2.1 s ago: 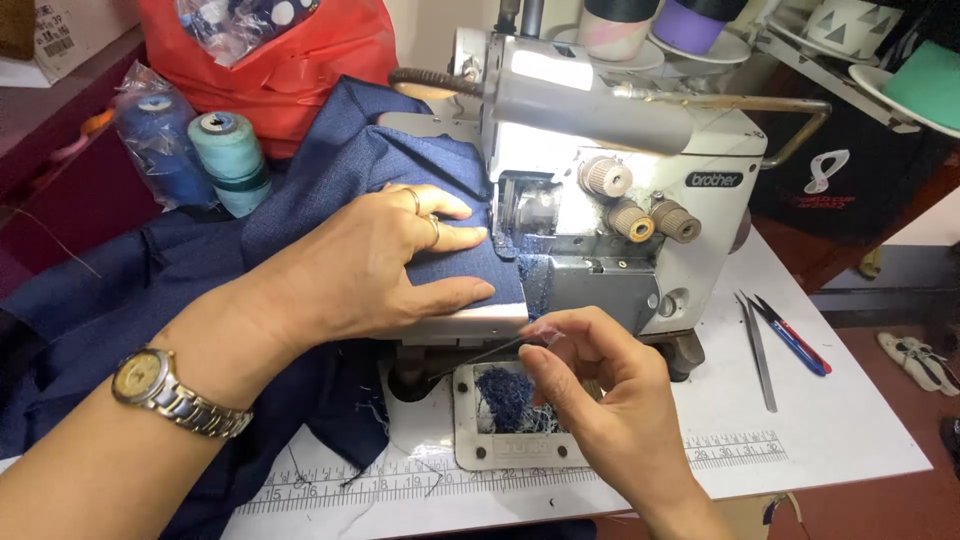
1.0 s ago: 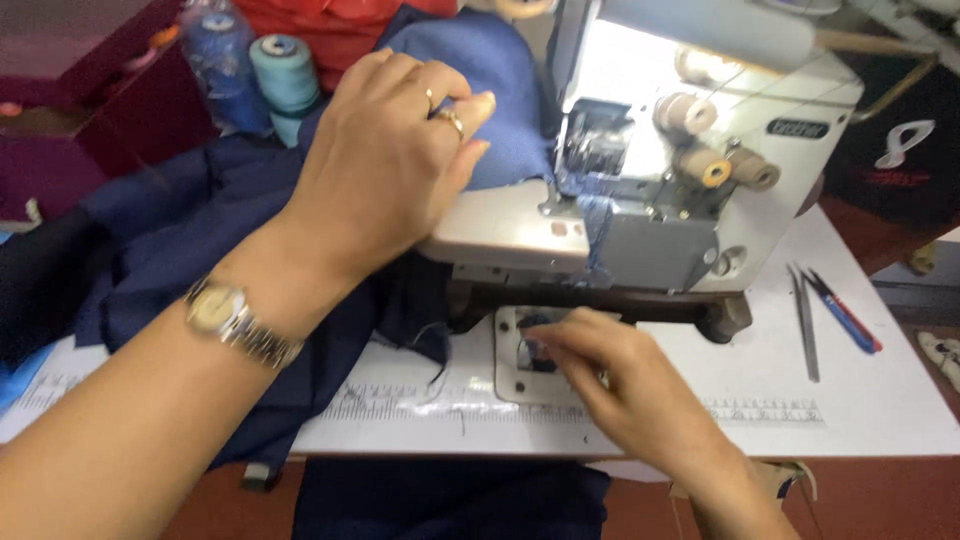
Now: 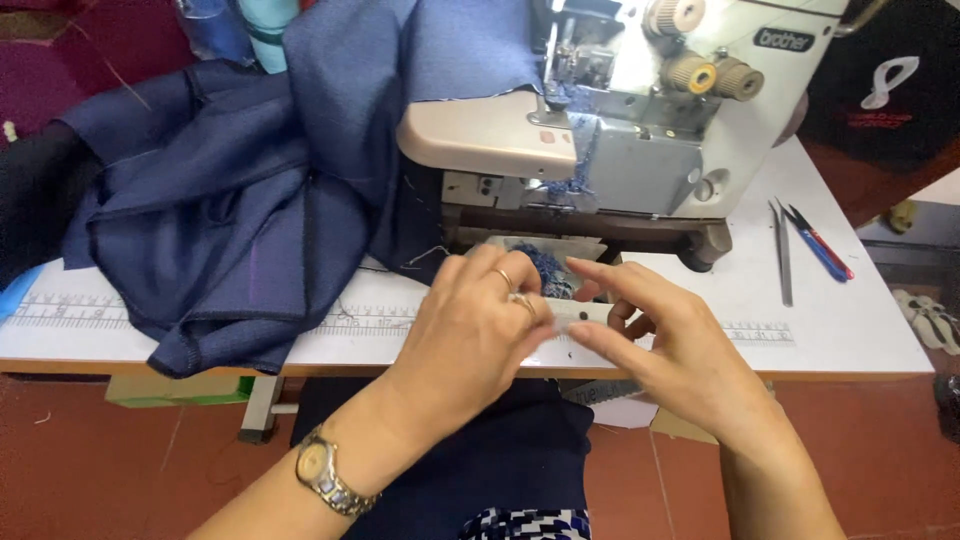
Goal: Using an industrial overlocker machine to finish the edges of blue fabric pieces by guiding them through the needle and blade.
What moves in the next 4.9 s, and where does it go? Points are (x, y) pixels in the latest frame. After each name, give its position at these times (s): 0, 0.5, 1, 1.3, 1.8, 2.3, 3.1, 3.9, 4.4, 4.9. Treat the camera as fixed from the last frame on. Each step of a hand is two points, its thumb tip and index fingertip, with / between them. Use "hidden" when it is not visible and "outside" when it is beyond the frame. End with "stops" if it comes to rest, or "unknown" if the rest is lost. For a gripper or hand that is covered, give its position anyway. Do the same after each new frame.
navy blue fabric piece: (487, 457) (487, 457) (426, 462) (438, 466) outside hidden outside hidden (414, 427) (467, 148)
left hand: (558, 330)/(542, 323) (440, 345)/(476, 267) outside/(398, 528) outside/(396, 538) outside/(673, 529) outside unknown
right hand: (575, 331)/(565, 267) (657, 367)/(623, 382) (502, 514)/(501, 498) outside (586, 493)/(544, 463) unknown

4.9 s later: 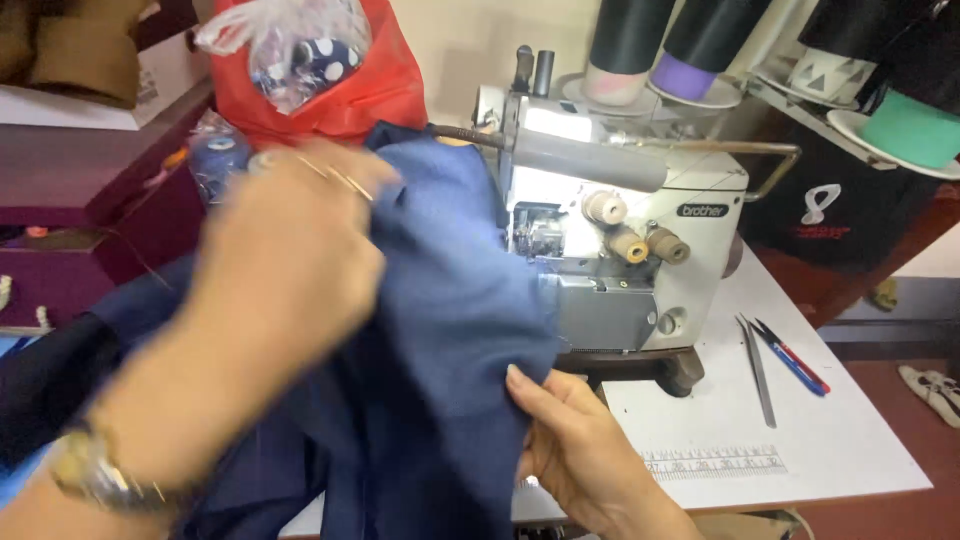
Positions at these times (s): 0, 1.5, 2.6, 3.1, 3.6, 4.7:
navy blue fabric piece: (435, 368) (372, 382) (368, 380) (362, 371) (364, 360) (425, 368)
left hand: (341, 248)/(376, 197) (500, 352)/(515, 303) (498, 342)/(510, 301) (500, 323)/(505, 295) (489, 337)/(487, 312) (488, 341)/(475, 323)
right hand: (510, 375)/(490, 396) (508, 466)/(491, 481) (508, 458)/(489, 467) (506, 448)/(497, 451) (505, 441)/(508, 465) (519, 448)/(505, 460)

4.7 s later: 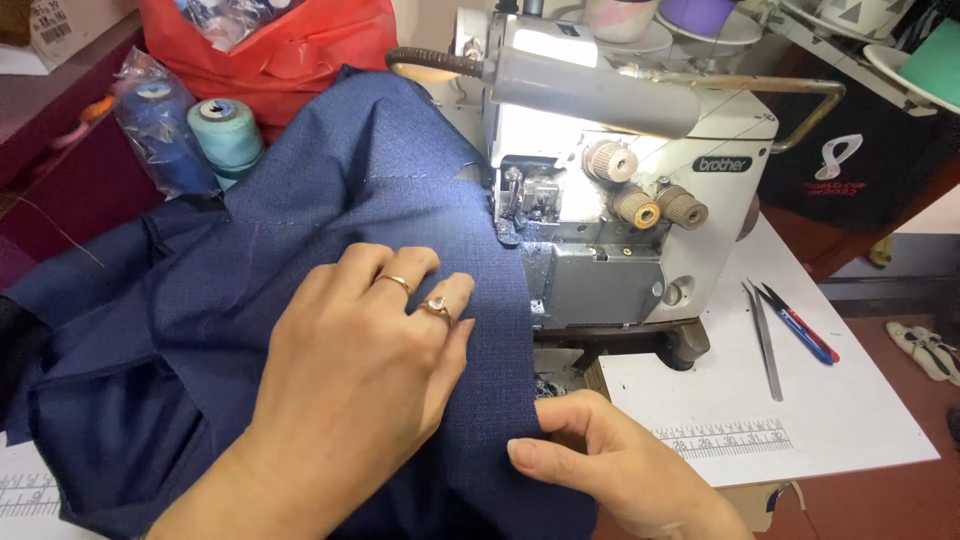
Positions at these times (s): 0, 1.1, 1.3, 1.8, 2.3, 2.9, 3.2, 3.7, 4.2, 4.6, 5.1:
navy blue fabric piece: (390, 360) (385, 371) (392, 379) (404, 369) (406, 379) (392, 359) (386, 348) (371, 334) (362, 328) (358, 358) (331, 267)
left hand: (467, 327)/(450, 305) (460, 242)/(450, 210) (468, 238)/(442, 228) (485, 308)/(481, 287) (496, 292)/(484, 252) (487, 265)/(484, 230) (480, 251)/(482, 219) (468, 230)/(479, 203) (465, 222)/(479, 198) (452, 231)/(468, 227) (486, 356)/(512, 295)
right hand: (506, 451)/(489, 464) (516, 414)/(521, 443) (523, 405)/(515, 421) (533, 397)/(506, 404) (545, 372)/(500, 379) (526, 361)/(484, 345) (514, 350)/(466, 342) (485, 354)/(445, 351) (466, 352)/(436, 349) (439, 346)/(428, 393) (412, 390)/(400, 376)

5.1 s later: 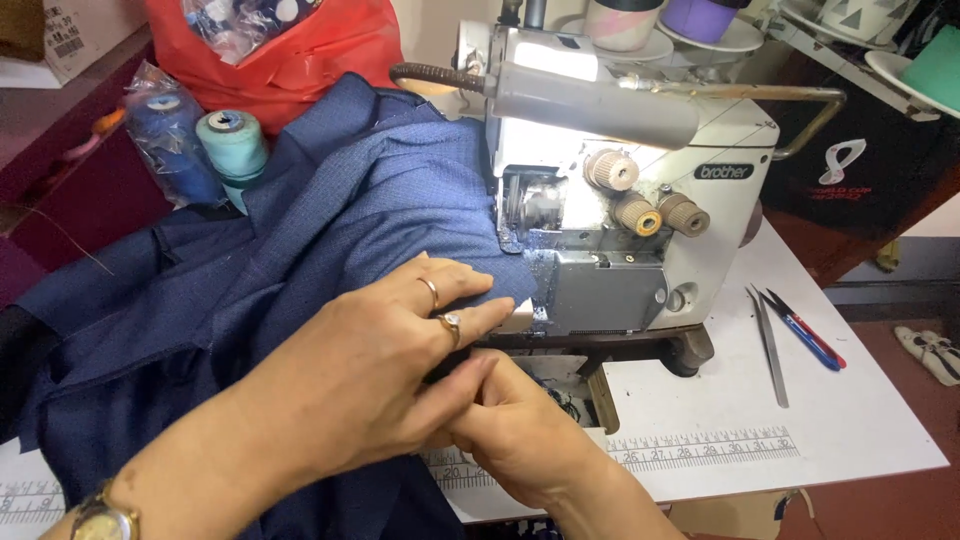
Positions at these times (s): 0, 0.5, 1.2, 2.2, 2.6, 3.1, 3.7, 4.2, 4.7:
navy blue fabric piece: (338, 278) (324, 278) (331, 328) (329, 334) (323, 306) (336, 303) (363, 333) (397, 389) (394, 357)
left hand: (489, 365)/(514, 304) (468, 332)/(499, 298) (447, 236)/(463, 235) (452, 237)/(459, 237) (527, 334)/(504, 287) (512, 334)/(519, 295) (473, 327)/(474, 291) (481, 299)/(471, 249) (469, 253)/(460, 213)
right hand: (417, 398)/(404, 384) (398, 393)/(371, 377) (395, 396)/(370, 372) (385, 399)/(365, 382) (470, 425)/(444, 431) (490, 438)/(480, 463) (483, 434)/(468, 457) (484, 417)/(460, 434) (481, 414)/(451, 422)

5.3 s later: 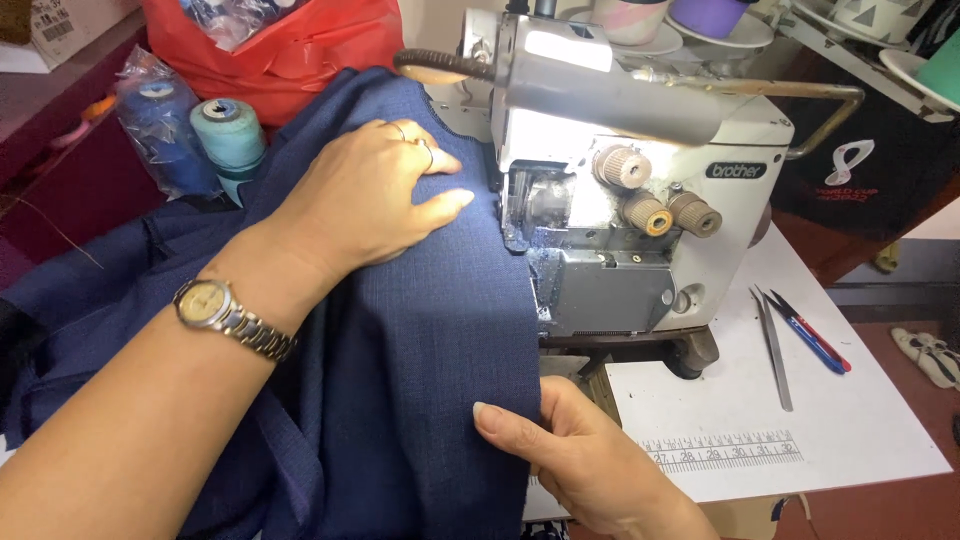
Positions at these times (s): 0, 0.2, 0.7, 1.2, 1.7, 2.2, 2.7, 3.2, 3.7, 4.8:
navy blue fabric piece: (390, 337) (391, 339) (407, 354) (410, 374) (398, 356) (392, 336) (391, 323) (406, 353) (405, 369) (401, 331)
left hand: (463, 198)/(456, 165) (459, 176)/(443, 150) (477, 326)/(451, 272) (482, 294)/(452, 234) (478, 257)/(442, 204) (474, 221)/(438, 174) (465, 185)/(436, 146) (476, 224)/(436, 221) (474, 288)/(447, 229) (468, 207)/(438, 162)

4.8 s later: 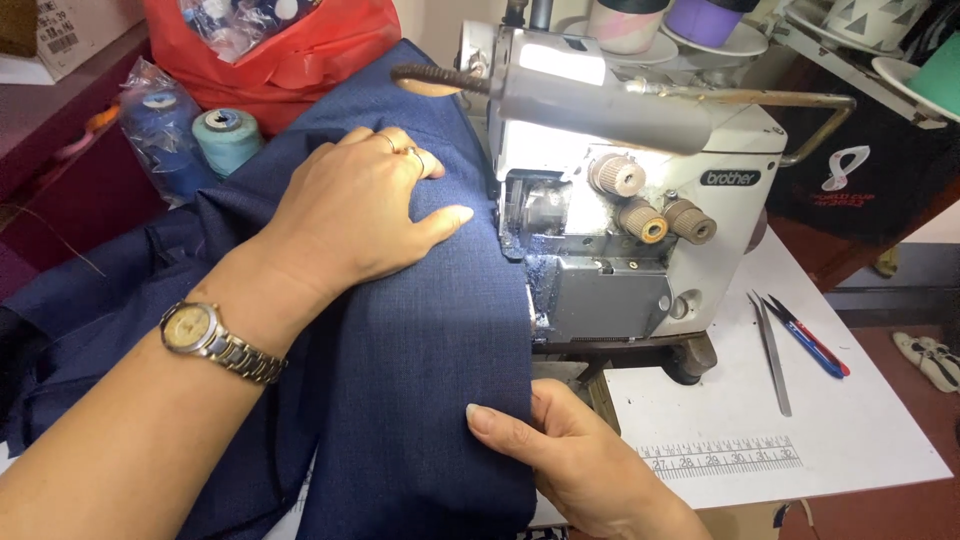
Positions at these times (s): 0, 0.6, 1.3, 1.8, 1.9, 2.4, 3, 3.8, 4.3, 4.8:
navy blue fabric piece: (398, 337) (391, 326) (414, 353) (405, 373) (406, 364) (400, 344) (395, 323) (411, 351) (402, 343) (395, 325)
left hand: (463, 215)/(434, 171) (460, 181)/(434, 146) (474, 323)/(455, 272) (486, 293)/(453, 236) (484, 284)/(450, 227) (480, 249)/(445, 200) (472, 210)/(444, 163) (476, 306)/(445, 248) (470, 267)/(441, 212) (468, 232)/(435, 184)
right hand: (473, 415)/(442, 407) (473, 413)/(446, 411) (475, 427)/(452, 432) (472, 423)/(448, 415) (471, 423)/(446, 414) (475, 418)/(451, 405) (475, 413)/(455, 389) (468, 424)/(440, 403) (467, 422)/(440, 409) (468, 417)/(445, 394)

